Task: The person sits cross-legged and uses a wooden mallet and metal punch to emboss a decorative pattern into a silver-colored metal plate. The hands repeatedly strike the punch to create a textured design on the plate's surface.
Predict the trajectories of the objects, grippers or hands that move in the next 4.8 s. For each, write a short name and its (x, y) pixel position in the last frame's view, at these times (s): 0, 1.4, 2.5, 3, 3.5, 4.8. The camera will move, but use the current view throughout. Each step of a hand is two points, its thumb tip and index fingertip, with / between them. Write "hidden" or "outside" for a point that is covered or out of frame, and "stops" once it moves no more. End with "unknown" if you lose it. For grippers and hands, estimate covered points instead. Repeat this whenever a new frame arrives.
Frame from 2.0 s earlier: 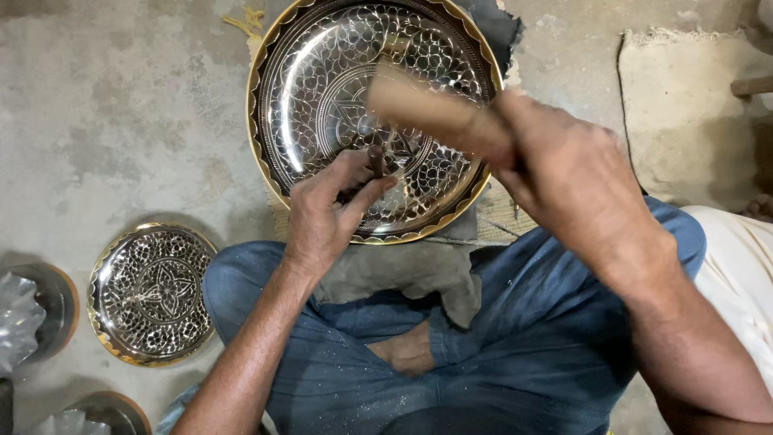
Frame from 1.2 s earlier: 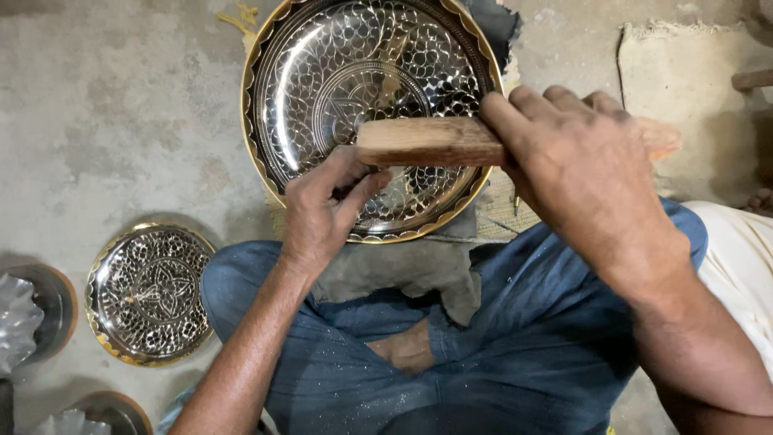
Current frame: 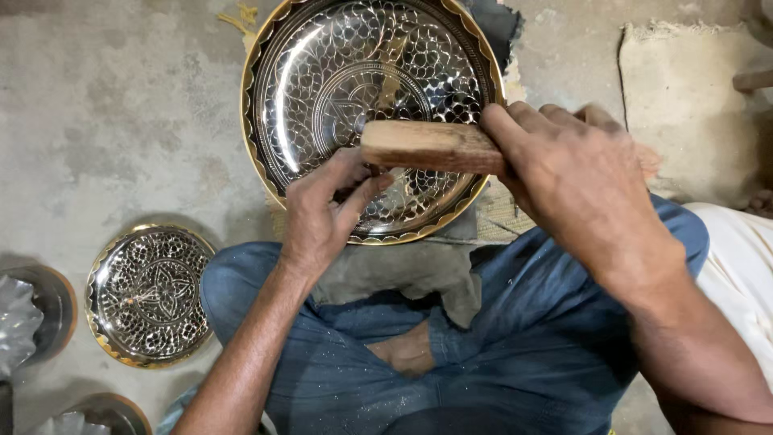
wooden mallet: (501, 150) (503, 153) (493, 164) (497, 158) (497, 146) (521, 149)
metal punch: (376, 172) hidden (374, 178) (306, 187) (400, 172) (403, 169)
left hand: (382, 182)/(375, 153) (384, 188)/(376, 157) (382, 189)/(373, 163) (328, 199)/(315, 179) (409, 195)/(404, 160) (403, 199)/(405, 161)
right hand: (501, 163)/(504, 128) (506, 155)/(506, 129) (492, 167)/(498, 138) (473, 196)/(497, 176) (483, 181)/(509, 149) (514, 188)/(537, 156)

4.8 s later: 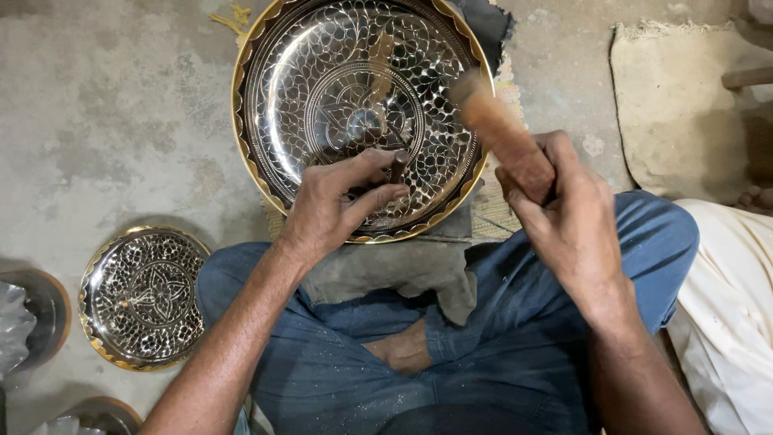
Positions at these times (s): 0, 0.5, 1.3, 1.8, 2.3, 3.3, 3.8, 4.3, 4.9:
wooden mallet: (513, 147) (498, 176) (502, 175) (500, 174) (502, 173) (544, 141) (538, 148) (538, 144) (536, 132)
right hand: (508, 186)/(530, 154) (510, 196)/(518, 167) (511, 194)/(516, 163) (511, 200)/(516, 167) (509, 192)/(516, 162) (509, 170)/(547, 156) (498, 186)/(529, 156) (508, 182)/(539, 169) (495, 176)/(528, 151)

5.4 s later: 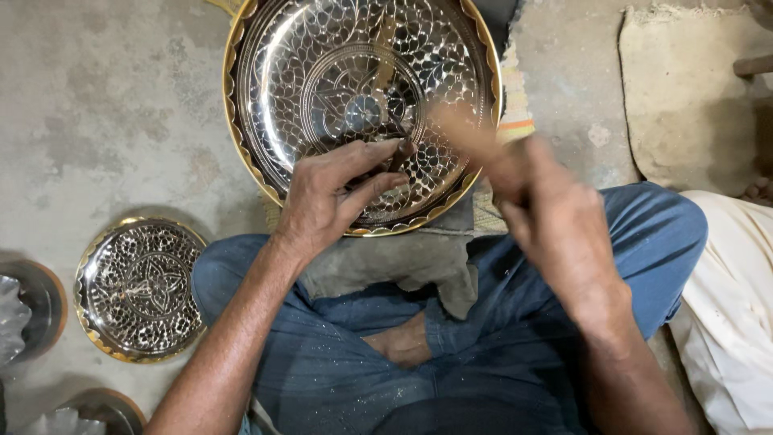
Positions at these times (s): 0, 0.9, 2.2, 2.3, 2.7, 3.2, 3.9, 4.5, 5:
wooden mallet: (498, 157) (492, 150) (530, 102) (504, 158) (503, 160) (500, 137) (501, 152) (494, 174) (502, 182)
metal punch: (400, 158) (380, 149) (391, 153) (386, 161) (387, 162) (388, 153) (388, 158) (387, 166) (388, 185)
left hand: (395, 183)/(398, 148) (388, 178)/(385, 143) (391, 179)/(388, 144) (388, 178)/(383, 142) (389, 180)/(382, 143) (385, 179)/(380, 143) (387, 181)/(385, 146) (386, 186)/(388, 147) (392, 201)/(399, 164)
right hand: (508, 204)/(522, 162) (506, 181)/(507, 128) (511, 158)/(549, 127) (514, 175)/(516, 139) (519, 166)/(525, 144) (517, 181)/(532, 142) (513, 176)/(526, 138) (503, 206)/(514, 156) (512, 197)/(512, 157)

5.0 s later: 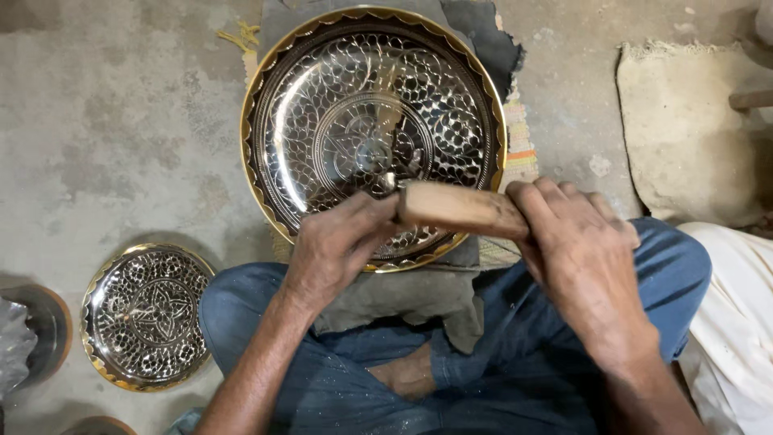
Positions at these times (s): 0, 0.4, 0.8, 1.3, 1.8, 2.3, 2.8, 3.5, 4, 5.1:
wooden mallet: (507, 216) (535, 110) (506, 200) (500, 172) (503, 154) (507, 132) (507, 155) (496, 170) (500, 159) (506, 167)
metal punch: (395, 217) (240, 278) (305, 272) (402, 184) (394, 180) (389, 183) (376, 190) (378, 190) (379, 190) (377, 197)
left hand: (399, 232)/(405, 197) (269, 267)/(246, 253) (337, 255)/(323, 243) (413, 206)/(405, 180) (411, 196)/(399, 184) (406, 196)/(394, 182) (392, 211)/(375, 186) (393, 213)/(377, 197) stops
right hand: (517, 231)/(517, 194) (512, 163)/(537, 158) (465, 228)/(483, 192) (464, 205)/(483, 162) (517, 191)/(530, 144) (500, 148)/(505, 111) (493, 200)/(503, 163) (504, 182)/(502, 151) (496, 164)/(503, 144) (497, 167)/(501, 148)

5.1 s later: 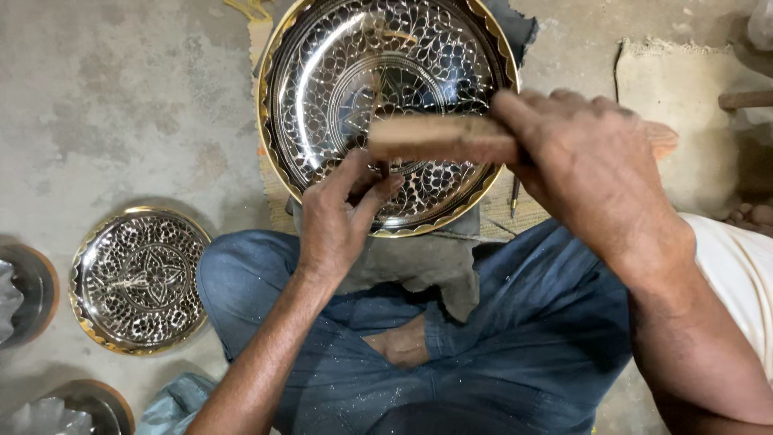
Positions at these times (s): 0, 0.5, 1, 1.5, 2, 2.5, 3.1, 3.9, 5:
wooden mallet: (512, 140) (496, 152) (497, 136) (497, 113) (505, 108) (500, 150) (499, 168) (498, 140) (487, 163)
left hand: (397, 185)/(383, 167) (397, 183)/(384, 164) (394, 185)/(383, 161) (395, 186)/(387, 160) (398, 186)/(389, 160) (396, 186)/(387, 150) (396, 189)/(385, 155) (397, 190)/(388, 156) (394, 192)/(389, 160)
right hand: (503, 140)/(508, 121) (505, 169)/(511, 138) (515, 172)/(519, 139) (516, 160)/(530, 104) (517, 162)/(528, 125) (519, 171)/(522, 149) (535, 194)/(535, 175) (500, 193)/(516, 164) (508, 204)/(512, 168)

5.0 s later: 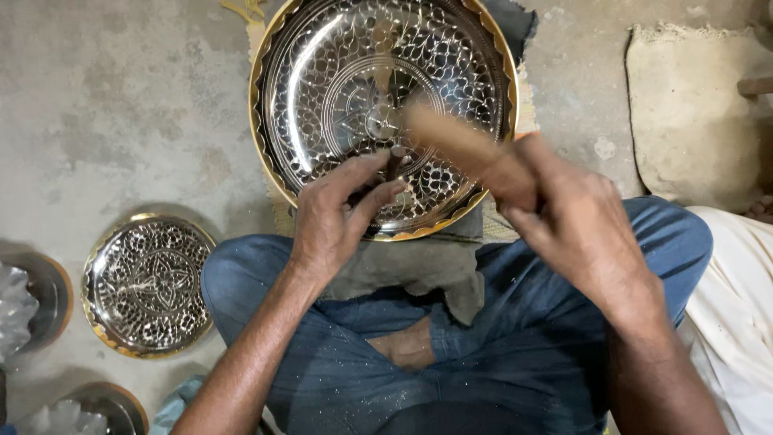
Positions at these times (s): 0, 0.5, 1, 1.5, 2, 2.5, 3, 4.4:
wooden mallet: (489, 162) (511, 126) (518, 125) (492, 146) (478, 186) (477, 181) (515, 119) (493, 190)
metal punch: (395, 164) (394, 164) (395, 163) (392, 164) (389, 171) (393, 172) (354, 180) (398, 164)
left hand: (395, 193)/(389, 162) (394, 190)/(386, 156) (394, 193)/(390, 159) (394, 190)/(388, 153) (393, 188)/(386, 152) (390, 195)/(386, 158) (376, 181)/(360, 165) (398, 190)/(391, 153)
right hand: (512, 204)/(515, 167) (503, 188)/(528, 168) (505, 185)/(530, 157) (520, 205)/(527, 179) (504, 215)/(512, 182) (504, 228)/(515, 186) (508, 173)/(538, 130) (499, 237)/(517, 178)

